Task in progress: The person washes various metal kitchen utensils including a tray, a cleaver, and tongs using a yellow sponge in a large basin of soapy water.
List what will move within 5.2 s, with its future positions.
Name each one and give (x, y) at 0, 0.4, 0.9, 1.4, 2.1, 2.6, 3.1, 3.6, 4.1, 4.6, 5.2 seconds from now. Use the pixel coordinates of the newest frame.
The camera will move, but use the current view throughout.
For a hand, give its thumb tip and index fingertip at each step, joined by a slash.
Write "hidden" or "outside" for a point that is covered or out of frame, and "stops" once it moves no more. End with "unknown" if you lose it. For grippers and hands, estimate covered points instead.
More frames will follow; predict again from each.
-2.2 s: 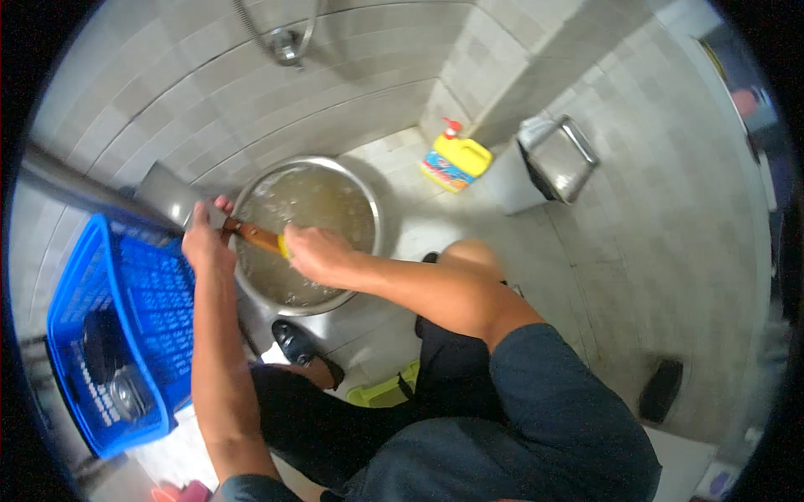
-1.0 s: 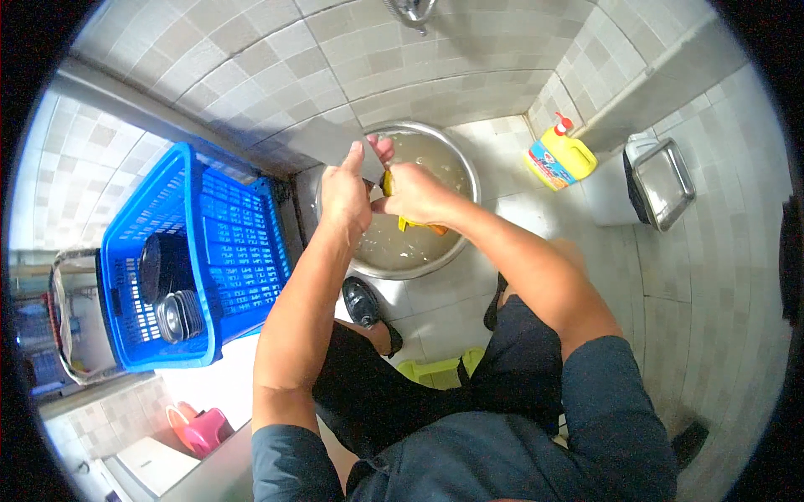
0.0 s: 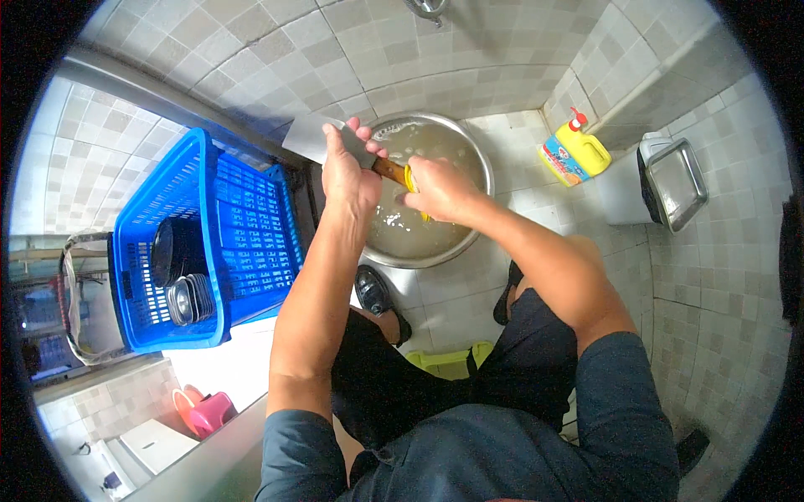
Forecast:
wide metal spatula with wooden handle: (359, 153) (350, 139) (342, 142) (358, 146) (308, 151) (338, 146) (403, 131) (424, 136) (494, 117) (582, 155) (510, 197)
yellow mesh sponge: (413, 186) (428, 220) (436, 209) (438, 206) (441, 203) (409, 230) stops
left hand: (324, 125)/(357, 120) (317, 110)/(357, 125) (305, 121)/(339, 127) (369, 140)/(383, 144) (308, 134)/(320, 134) (335, 128)/(351, 127) (370, 170)/(360, 161) (362, 186)/(349, 183) (377, 180)/(363, 176) (409, 182)/(395, 172) (474, 200)/(517, 159)
right hand: (402, 195)/(417, 181) (384, 212)/(399, 210) (389, 197)/(413, 192) (423, 174)/(423, 162) (431, 194)/(440, 183) (403, 183)/(400, 158) (435, 168)/(433, 179) (468, 183)/(484, 183) (531, 155)/(528, 186) (601, 204)/(593, 226) (543, 247)/(547, 264)

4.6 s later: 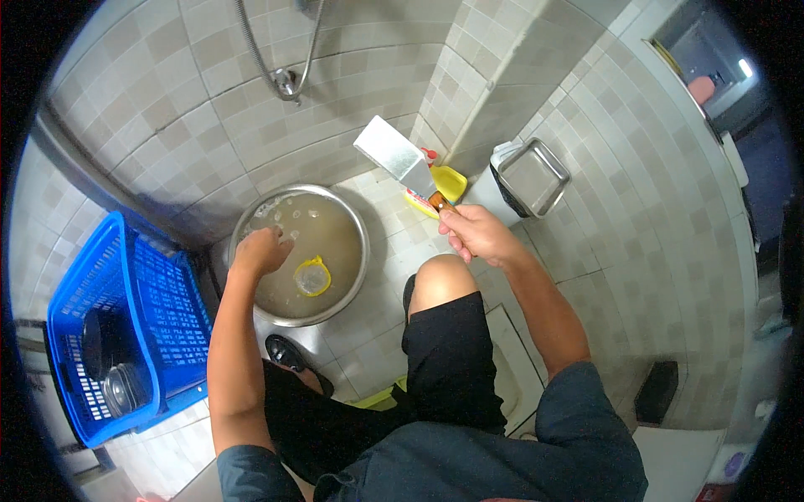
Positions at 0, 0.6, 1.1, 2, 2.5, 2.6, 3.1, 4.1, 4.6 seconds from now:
wide metal spatula with wooden handle: (418, 179) (357, 231) (384, 217) (311, 240) (325, 247) (324, 250) (331, 246) (530, 180) (527, 176)
left hand: (289, 243)/(277, 237) (340, 241)/(362, 197) (269, 251)/(260, 234) (302, 222)/(296, 243) (215, 199)/(228, 203) (220, 202)/(227, 201) (236, 206)/(240, 209) (248, 210)/(250, 214) (252, 220)/(255, 222)
right hand: (443, 211)/(444, 232) (400, 258)/(411, 273) (427, 243)/(430, 264) (373, 264)/(377, 284) (384, 281)/(399, 298) (393, 285)/(402, 299) (404, 288)/(406, 301) (507, 185)/(510, 192) (518, 182)/(518, 186)

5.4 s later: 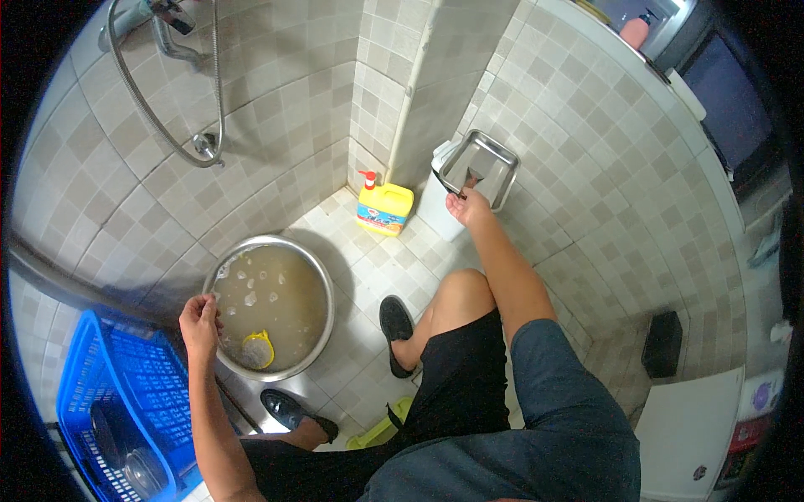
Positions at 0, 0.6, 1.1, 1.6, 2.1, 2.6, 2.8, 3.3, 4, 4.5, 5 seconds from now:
yellow mesh sponge: (256, 350) (256, 350) (256, 350) (249, 346) (240, 334) (226, 325) (218, 320) stops
red-handled tongs with toothed spoon tips: hidden hidden hidden hidden hidden hidden hidden (300, 318) (290, 301) stops
left hand: (210, 298)/(213, 300) (213, 303)/(216, 305) (223, 310)/(225, 310) (260, 346)/(255, 350) (280, 342)/(253, 348) (290, 357)/(291, 356) (290, 362)/(291, 362) (289, 336)/(289, 332) (279, 341)/(279, 333) (282, 341)/(280, 334) (286, 338)/(285, 334)
right hand: (464, 188)/(456, 190) (469, 189)/(458, 186) (456, 188)/(434, 198) (335, 235)/(341, 241) (303, 310)/(309, 296) (308, 315)/(313, 318) (312, 324)/(317, 326) (303, 319)/(301, 317) (300, 313)/(295, 310) (307, 315)/(302, 312) (308, 309)/(305, 307)

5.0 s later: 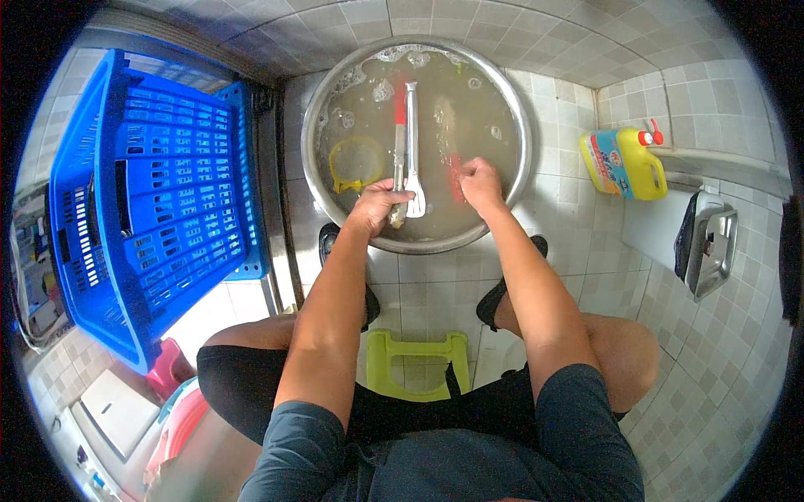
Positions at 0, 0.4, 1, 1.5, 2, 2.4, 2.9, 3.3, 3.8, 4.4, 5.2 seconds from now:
red-handled metal tongs: (400, 148) (420, 147) (392, 149) hidden hidden hidden hidden (391, 139) (422, 129) (456, 95) (426, 199)
slotted all-metal tongs: (413, 148) (433, 147) (447, 153) (444, 153) (423, 141) hidden hidden hidden hidden hidden hidden
left hand: (414, 195)/(415, 187) (431, 197)/(431, 192) (401, 174)/(400, 177) (376, 157)/(363, 145) (400, 178)/(398, 164) (389, 145)/(376, 124) (394, 148)/(385, 139) (403, 146)/(391, 140) (408, 144)/(407, 131) (429, 111)/(404, 92) (435, 194)/(439, 193)
right hand: (461, 177)/(459, 172) (432, 163)/(436, 157) (442, 166)/(444, 162) (437, 166)/(438, 165) (440, 158)/(439, 157) (438, 172)/(442, 144) (454, 155)/(472, 150) (455, 170)/(457, 174) (490, 126)/(490, 122) (490, 94)/(511, 79) (446, 154)/(447, 141)

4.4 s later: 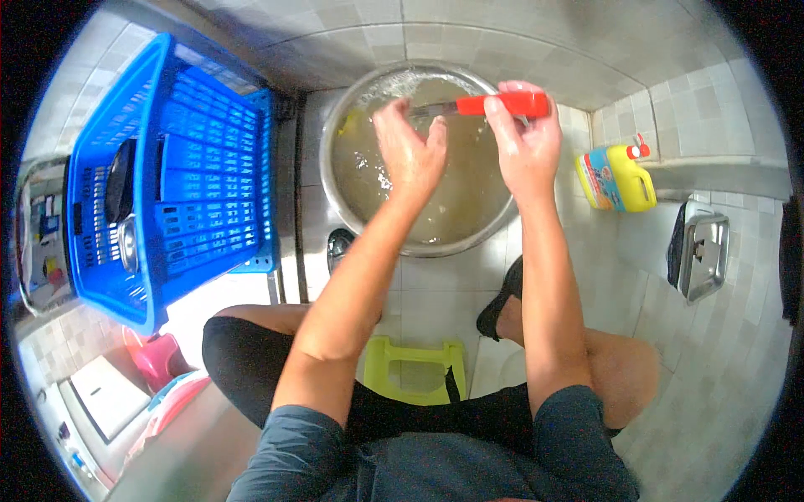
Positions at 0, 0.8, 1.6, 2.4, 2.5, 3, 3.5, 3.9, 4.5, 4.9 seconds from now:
red-handled metal tongs: (462, 107) (433, 210) (406, 200) (426, 210) (422, 213) (443, 239) (432, 238) (414, 218) (437, 231) (433, 232)
steel wool scrubber: hidden hidden hidden (482, 189) (466, 187) (468, 177) (472, 171) (434, 184) (475, 168) (493, 178)
left hand: (440, 122)/(419, 105) (441, 205)/(445, 205) (414, 197)/(416, 199) (432, 240)/(432, 223) (433, 245)/(433, 229) (438, 285)/(440, 272) (433, 277)/(435, 268) (421, 254)/(421, 245) (424, 274)/(424, 265) (415, 273)/(411, 265)
right hand: (490, 106)/(508, 94) (453, 167)/(454, 156) (438, 223)/(440, 217) (491, 187)/(487, 176) (479, 186)/(476, 176) (461, 183)/(472, 182) (480, 167)/(486, 171) (434, 184)/(437, 176) (457, 183)/(457, 184) (462, 179)/(459, 182)

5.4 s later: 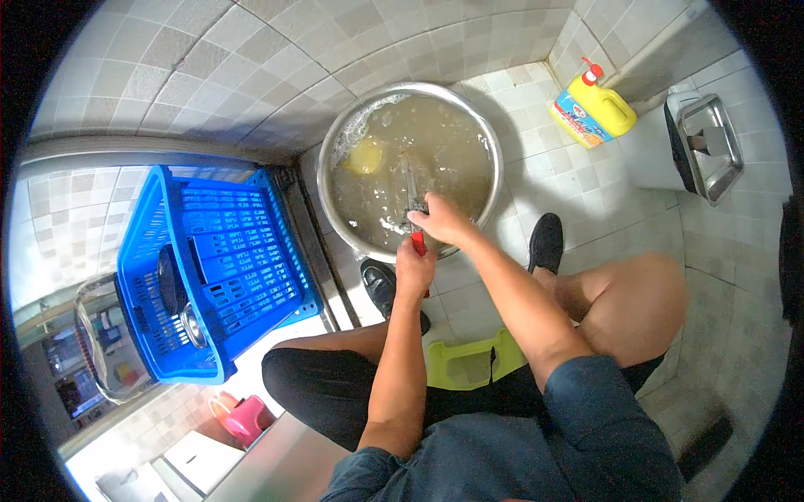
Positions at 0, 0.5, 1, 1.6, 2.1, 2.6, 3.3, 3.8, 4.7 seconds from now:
red-handled metal tongs: (416, 226) (419, 214) (411, 227) (425, 241) (426, 243) (421, 238) (406, 244) (401, 229) (434, 239)
steel wool scrubber: (417, 211) (457, 191) (417, 182) (427, 178) (432, 168) (445, 161) (423, 177) (415, 194) (467, 152)
left hand: (432, 253)/(421, 252) (406, 253)/(400, 249) (421, 258)/(413, 256) (435, 269)/(433, 264) (428, 278)/(423, 274) (422, 275)/(419, 269) (415, 278)/(411, 272) (420, 262)/(416, 252) (441, 277)/(443, 262)
right hand: (411, 212)/(423, 207) (429, 197)/(433, 198) (411, 187)/(416, 178) (424, 173)/(439, 177) (428, 161)/(439, 170) (444, 150)/(441, 150) (428, 168)/(429, 170) (410, 202)/(416, 198) (462, 153)/(473, 147)

